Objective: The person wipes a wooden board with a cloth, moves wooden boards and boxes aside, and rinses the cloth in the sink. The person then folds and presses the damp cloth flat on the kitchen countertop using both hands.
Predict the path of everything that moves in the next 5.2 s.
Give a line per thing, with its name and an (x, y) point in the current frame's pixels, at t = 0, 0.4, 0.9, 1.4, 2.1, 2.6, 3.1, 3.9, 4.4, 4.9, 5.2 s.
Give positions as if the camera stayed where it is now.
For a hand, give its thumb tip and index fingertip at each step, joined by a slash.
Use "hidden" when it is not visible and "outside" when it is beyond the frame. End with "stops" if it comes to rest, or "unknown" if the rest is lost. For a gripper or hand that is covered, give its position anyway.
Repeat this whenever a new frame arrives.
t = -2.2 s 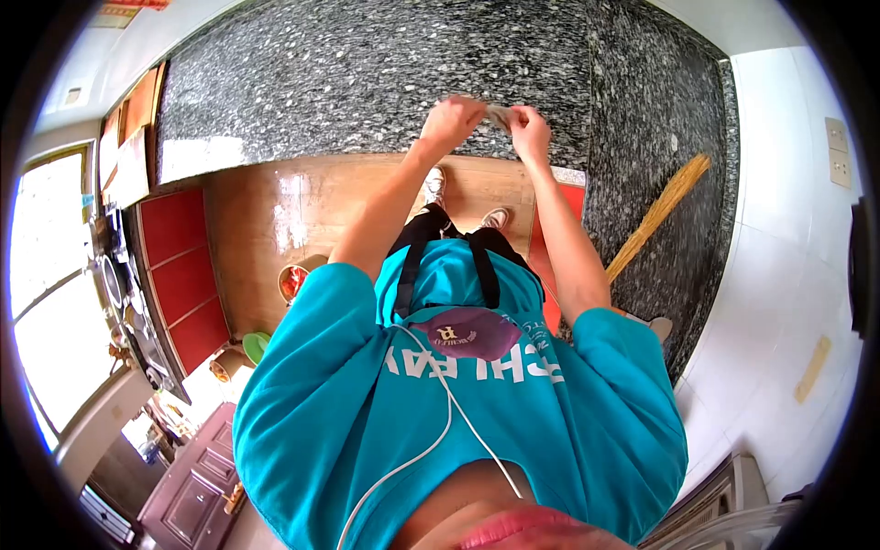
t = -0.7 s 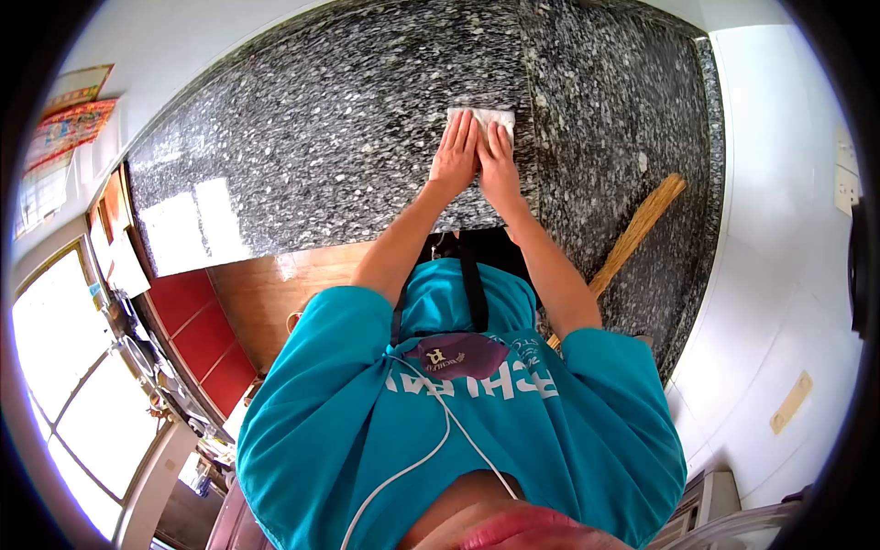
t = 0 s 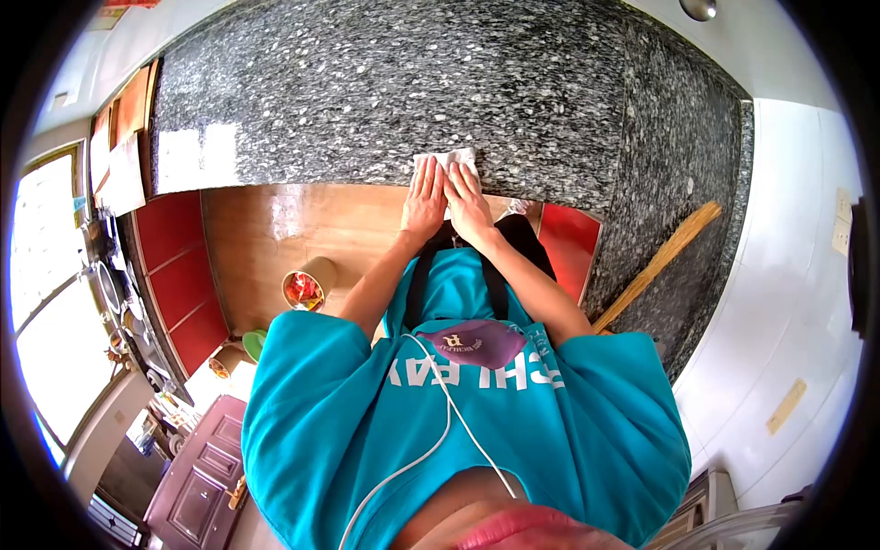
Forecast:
folded white cloth: (445, 165) (513, 163) (599, 157) (576, 147) (561, 146) (629, 151) (631, 150) (619, 163) stops
straw hand broom: (657, 265) (657, 265) (657, 265) (657, 265) (657, 265) (657, 265) (657, 265) (657, 265) (648, 273) (603, 214) (469, 202)
left hand: (445, 193)/(440, 165) (508, 184)/(513, 156) (590, 172)/(603, 151) (567, 166)/(577, 142) (550, 167)/(560, 140) (616, 163)/(629, 143) (617, 164)/(633, 144) (600, 250)/(613, 240) (599, 285)/(599, 280) (587, 265)/(580, 252) (502, 248)/(492, 240)
right hand: (454, 199)/(445, 174) (513, 197)/(512, 172) (593, 187)/(599, 163) (566, 175)/(574, 152) (559, 182)/(562, 153) (615, 177)/(626, 154) (618, 179)/(630, 158) (598, 263)/(606, 261) (611, 314)/(627, 319) (577, 294)/(587, 285) (511, 279)/(519, 266)

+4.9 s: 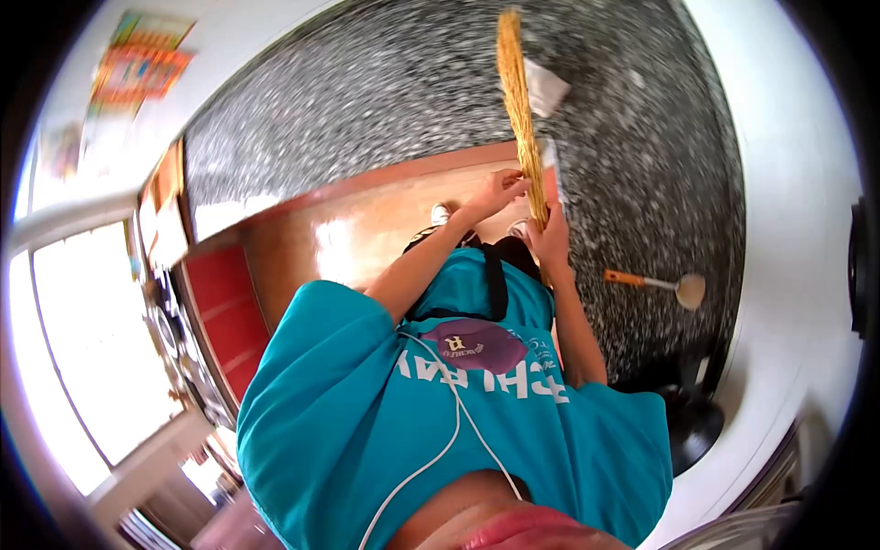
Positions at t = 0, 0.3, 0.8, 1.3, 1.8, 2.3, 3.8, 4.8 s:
straw hand broom: (523, 126) (387, 152) (286, 226) (246, 238) (216, 217) (210, 201) (213, 192) (213, 192)
left hand: (526, 181)/(524, 177) (420, 185)/(421, 188) (303, 240)/(308, 243) (255, 242)/(262, 245) (221, 220)/(228, 222) (213, 201)/(221, 204) (354, 177)/(359, 175) (528, 114)/(534, 93)
right hand: (533, 219)/(543, 207) (443, 215)/(444, 199) (319, 257)/(310, 245) (263, 249)/(257, 240) (228, 223)/(224, 216) (216, 202)/(211, 196) (342, 197)/(343, 198) (534, 148)/(541, 130)

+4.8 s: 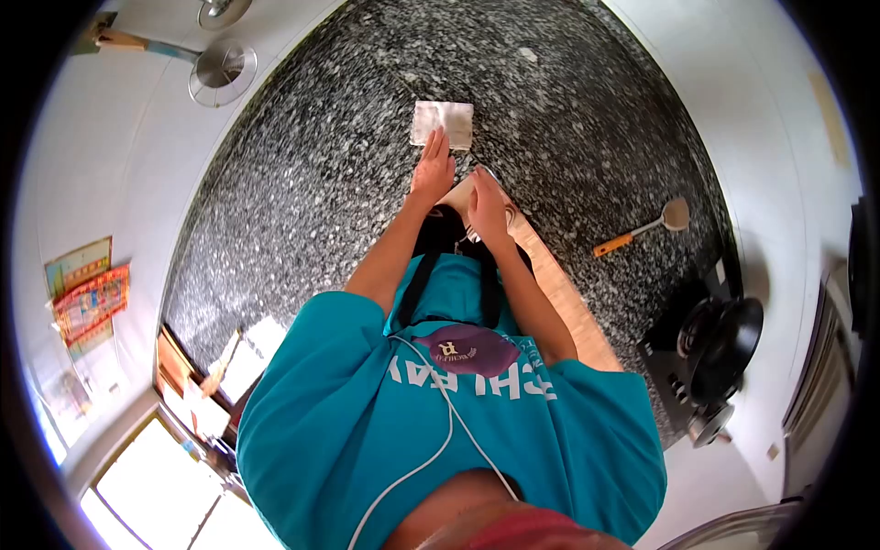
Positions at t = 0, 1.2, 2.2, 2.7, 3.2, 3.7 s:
folded white cloth: (443, 125) (435, 102) (414, 48) (469, 99) (489, 68) (511, 110)
left hand: (451, 158)/(445, 134) (444, 130)/(439, 100) (426, 66)/(417, 43) (477, 131)/(477, 100) (493, 90)/(497, 65) (505, 129)/(516, 107)
right hand: (475, 190)/(472, 170) (448, 124)/(446, 102) (429, 68)/(424, 47) (479, 129)/(479, 102) (497, 97)/(497, 74) (511, 137)/(517, 116)

